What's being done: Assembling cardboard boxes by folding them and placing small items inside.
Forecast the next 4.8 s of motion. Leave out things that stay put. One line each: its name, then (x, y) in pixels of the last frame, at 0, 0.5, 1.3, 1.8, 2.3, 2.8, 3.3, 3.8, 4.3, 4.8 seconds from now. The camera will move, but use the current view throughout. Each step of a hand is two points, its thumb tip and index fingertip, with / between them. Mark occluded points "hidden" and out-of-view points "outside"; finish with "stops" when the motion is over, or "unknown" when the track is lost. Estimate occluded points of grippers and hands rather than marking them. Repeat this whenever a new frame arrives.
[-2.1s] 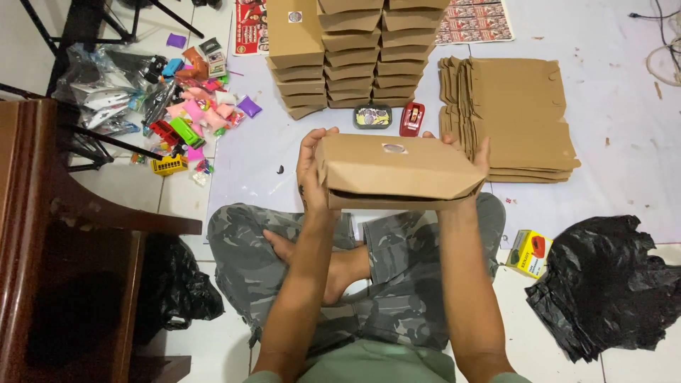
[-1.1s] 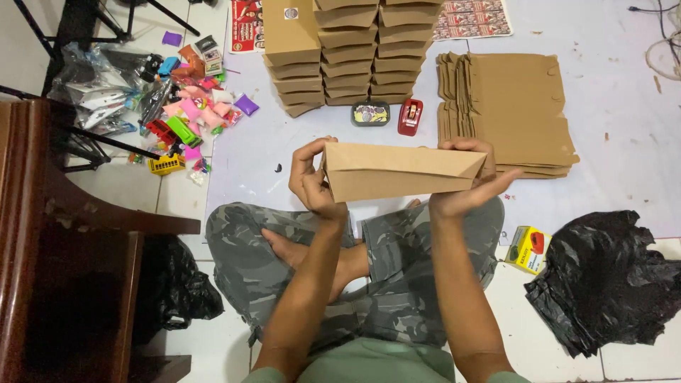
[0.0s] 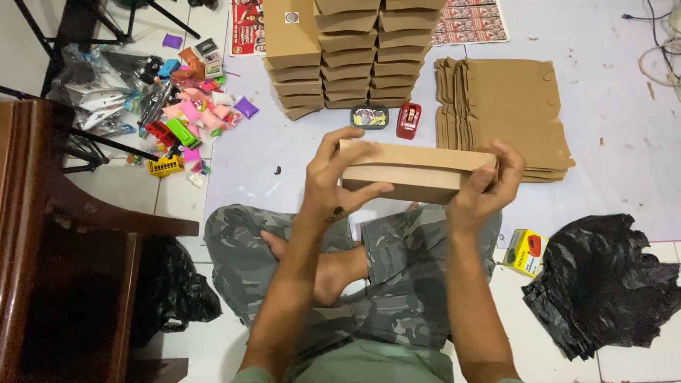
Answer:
folded brown cardboard box with round sticker: (413, 172) (437, 159) (508, 158) (496, 161) (495, 159) (473, 161) (465, 135) (435, 150) (419, 167) (418, 164)
left hand: (378, 191)/(366, 141) (387, 159)/(385, 136) (415, 126)/(405, 127) (413, 121)/(409, 127) (409, 130)/(409, 134) (399, 141)/(402, 142) (372, 173)/(373, 172) (407, 169)/(401, 142) (408, 178)/(403, 153) (404, 181)/(396, 156)
right hand: (490, 171)/(492, 147) (452, 185)/(460, 167) (540, 180)/(532, 177) (532, 180)/(522, 176) (532, 180)/(523, 177) (516, 178)/(513, 175) (482, 166)/(497, 153) (456, 181)/(463, 174) (438, 199)/(439, 195) (436, 199)/(436, 200)

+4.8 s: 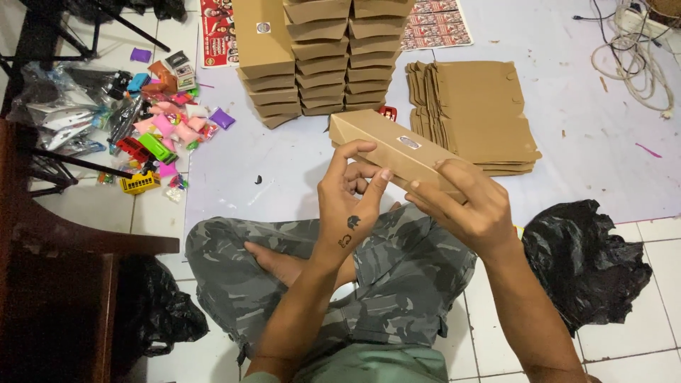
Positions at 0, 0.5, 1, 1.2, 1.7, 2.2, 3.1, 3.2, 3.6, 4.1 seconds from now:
folded brown cardboard box with round sticker: (396, 154) (397, 150) (394, 152) (394, 153) (394, 159) (387, 166) (341, 187) (343, 186) (347, 187) (331, 199)
left hand: (383, 171)/(374, 148) (377, 174)/(361, 152) (385, 171)/(371, 149) (386, 171)/(371, 150) (389, 170)/(370, 171) (383, 185)/(364, 204) (337, 180)/(287, 130) (333, 170)/(288, 127) (238, 150)/(252, 139) (274, 192)/(305, 206)
right hand: (416, 187)/(416, 188) (416, 182)/(418, 180) (413, 187)/(416, 188) (412, 187)/(415, 190) (411, 192)/(414, 194) (405, 194)/(410, 190) (352, 200)/(353, 194) (354, 201)/(355, 194) (372, 198)/(372, 189) (363, 198)/(361, 183)

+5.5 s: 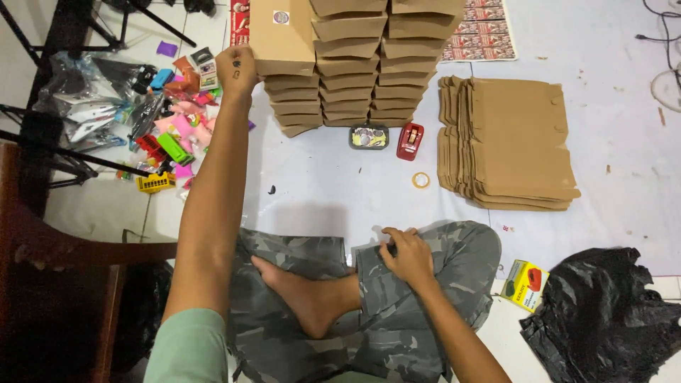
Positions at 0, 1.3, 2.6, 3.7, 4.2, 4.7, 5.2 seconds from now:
brown cardboard box blank with round sticker: (519, 136) (524, 133) (537, 138) (399, 292) (405, 301) (394, 357) outside
left hand: (245, 51)/(253, 52) (356, 208)/(354, 217) (350, 198)/(356, 214) (386, 238)/(424, 224) (413, 328)/(417, 323) (391, 318)/(389, 306) (354, 305)/(369, 332)
right hand: (383, 244)/(384, 230) (486, 163)/(490, 160) (527, 188)/(531, 190) (540, 335)/(640, 323) (488, 291)/(485, 279) (464, 369)/(448, 368) outside

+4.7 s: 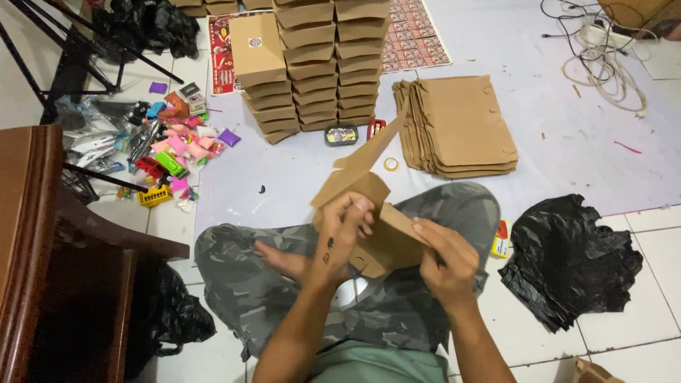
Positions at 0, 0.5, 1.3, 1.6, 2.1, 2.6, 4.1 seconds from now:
brown cardboard box blank with round sticker: (370, 202) (368, 223) (344, 200) (347, 208) (320, 211) (334, 225) (416, 177)
left hand: (368, 199)/(369, 205) (337, 169)/(353, 206) (411, 215)/(401, 212) (425, 207)/(416, 203) (361, 210)/(356, 206) (359, 212)/(355, 208) (443, 175)/(443, 181)
right hand: (429, 229)/(416, 224) (410, 247)/(395, 241) (419, 204)/(422, 206) (424, 190)/(426, 191) (397, 174)/(398, 178) (396, 172)/(393, 175) (447, 189)/(446, 194)

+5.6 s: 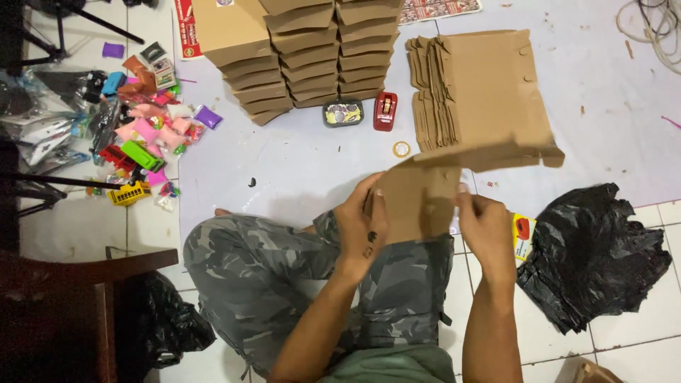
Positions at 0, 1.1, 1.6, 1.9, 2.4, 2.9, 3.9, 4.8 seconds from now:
brown cardboard box blank with round sticker: (436, 186) (457, 198) (463, 231) (470, 219) (447, 221) (474, 239) (507, 294) (517, 234)
left hand: (372, 191)/(382, 171) (402, 222)/(403, 211) (399, 233)/(399, 233) (403, 233)/(404, 233) (425, 234)/(422, 228) (433, 242)/(429, 232) (500, 281)/(499, 275) (485, 230)/(464, 180)
right hand: (460, 188)/(459, 208) (424, 197)/(443, 176) (413, 203)/(426, 185) (396, 198)/(406, 184) (408, 193)/(417, 180) (413, 203)/(423, 188) (462, 241)/(474, 225) (458, 223)/(479, 206)

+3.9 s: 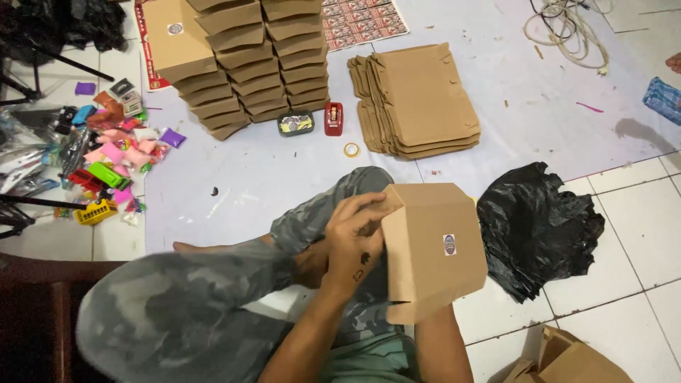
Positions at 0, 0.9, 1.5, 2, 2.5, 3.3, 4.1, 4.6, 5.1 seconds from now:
brown cardboard box blank with round sticker: (431, 247) (421, 185) (386, 200) (375, 184) (359, 161) (341, 166) (333, 142) (334, 163) (336, 160)
left hand: (393, 211)/(393, 207) (379, 173)/(366, 141) (324, 201)/(341, 193) (331, 199)/(333, 177) (327, 171)/(329, 175) (301, 154)/(314, 162) (283, 140)/(277, 137) (297, 110)/(300, 106) (291, 112)/(289, 128)
right hand: (402, 216)/(414, 204) (377, 186)/(402, 176) (331, 202)/(342, 218) (328, 202)/(335, 210) (335, 201)/(335, 205) (411, 131)/(415, 113) (396, 111)/(397, 103) (393, 130)/(393, 122) (371, 130)/(370, 133)

